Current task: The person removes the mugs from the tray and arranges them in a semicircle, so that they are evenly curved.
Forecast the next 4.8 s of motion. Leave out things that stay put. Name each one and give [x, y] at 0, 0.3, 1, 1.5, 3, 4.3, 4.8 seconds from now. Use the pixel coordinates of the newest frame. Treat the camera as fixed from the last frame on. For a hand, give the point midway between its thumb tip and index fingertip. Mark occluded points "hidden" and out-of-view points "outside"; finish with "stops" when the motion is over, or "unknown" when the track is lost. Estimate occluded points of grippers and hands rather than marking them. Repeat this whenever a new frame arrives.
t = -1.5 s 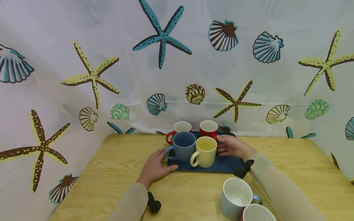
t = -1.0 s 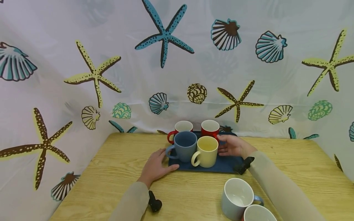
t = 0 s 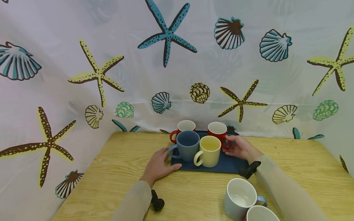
red mug with white inside: [217, 132] [220, 134] [225, 138] [229, 140] [239, 154] [227, 168] [222, 172]
right hand: [211, 134] [214, 136] [220, 138] [224, 140] [238, 154] [230, 164] [225, 166]

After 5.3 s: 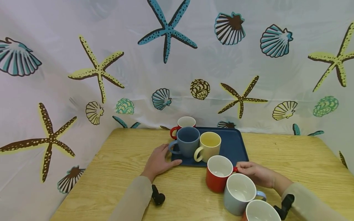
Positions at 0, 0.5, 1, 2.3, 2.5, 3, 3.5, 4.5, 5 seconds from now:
right hand: [222, 165] [223, 166] [222, 164] [231, 153] [231, 153] [228, 154] [226, 154] [225, 158] [226, 159]

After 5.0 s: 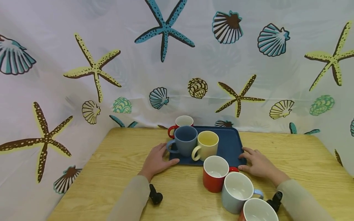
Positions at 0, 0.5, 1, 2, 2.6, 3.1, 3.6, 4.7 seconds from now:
dark blue mug: [186, 141] [186, 141] [186, 141] [186, 141] [186, 141] [186, 141] [185, 141] [176, 146]
left hand: [166, 147] [164, 145] [161, 141] [167, 141] [166, 140] [164, 140] [163, 140] [155, 149]

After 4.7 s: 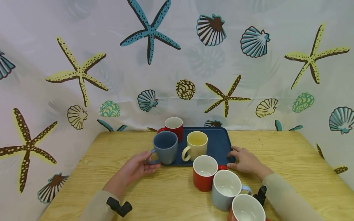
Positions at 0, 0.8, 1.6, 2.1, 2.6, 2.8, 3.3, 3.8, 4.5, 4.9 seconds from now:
dark blue mug: [166, 147] [168, 163] [176, 170] [179, 171] stops
left hand: [144, 151] [143, 166] [150, 173] [153, 173] [154, 167] [155, 161] [166, 147] [174, 143] [178, 144] [178, 145]

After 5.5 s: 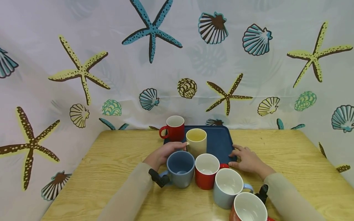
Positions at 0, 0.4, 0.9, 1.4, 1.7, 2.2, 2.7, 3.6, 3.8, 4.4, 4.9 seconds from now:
pale yellow mug: [196, 142] [192, 140] [184, 140] [171, 139] [163, 141] [154, 146] [143, 154] [139, 177] [139, 183] [150, 198] [162, 197]
left hand: [176, 142] [171, 142] [164, 142] [153, 143] [146, 145] [137, 152] [126, 160] [118, 184] [117, 190] [124, 202] [136, 199]

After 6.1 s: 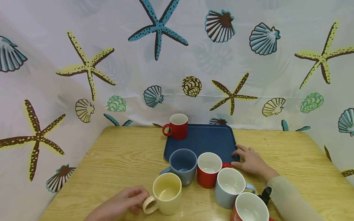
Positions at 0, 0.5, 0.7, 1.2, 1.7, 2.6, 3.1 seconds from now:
left hand: [143, 186] [144, 165] [144, 159] [146, 150] [151, 140] [153, 130] [156, 124]

